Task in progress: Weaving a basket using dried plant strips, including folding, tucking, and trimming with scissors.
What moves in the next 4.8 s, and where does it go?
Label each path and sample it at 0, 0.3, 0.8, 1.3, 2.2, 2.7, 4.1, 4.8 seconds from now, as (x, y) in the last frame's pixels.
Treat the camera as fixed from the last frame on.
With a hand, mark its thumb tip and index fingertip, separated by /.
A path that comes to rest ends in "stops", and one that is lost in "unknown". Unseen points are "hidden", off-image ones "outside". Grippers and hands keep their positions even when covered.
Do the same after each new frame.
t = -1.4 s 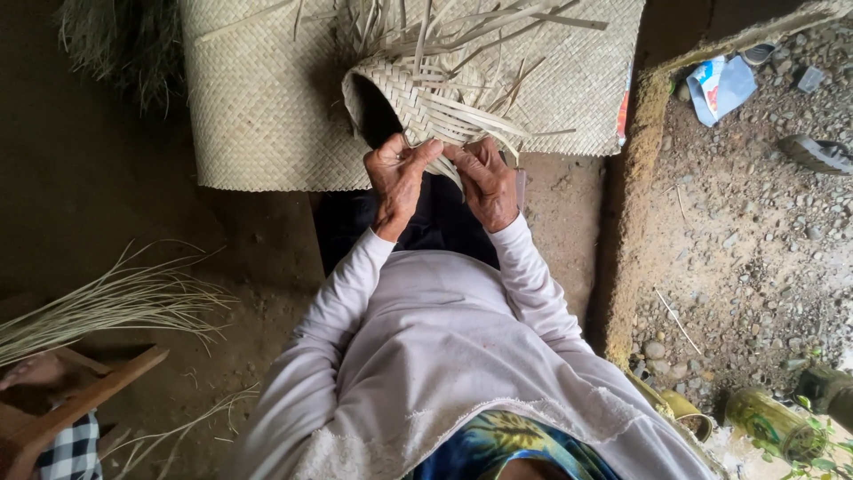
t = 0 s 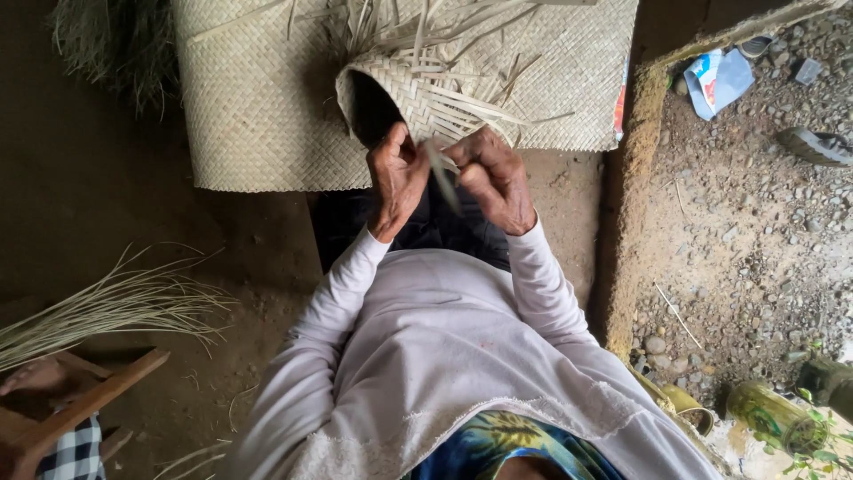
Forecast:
left hand: (436, 145)/(425, 141) (416, 129)/(418, 141) (414, 128)/(416, 142) (411, 131)/(413, 132) (402, 124)/(405, 115) (405, 129)/(407, 117) (433, 148)/(432, 147) (433, 148)/(440, 147)

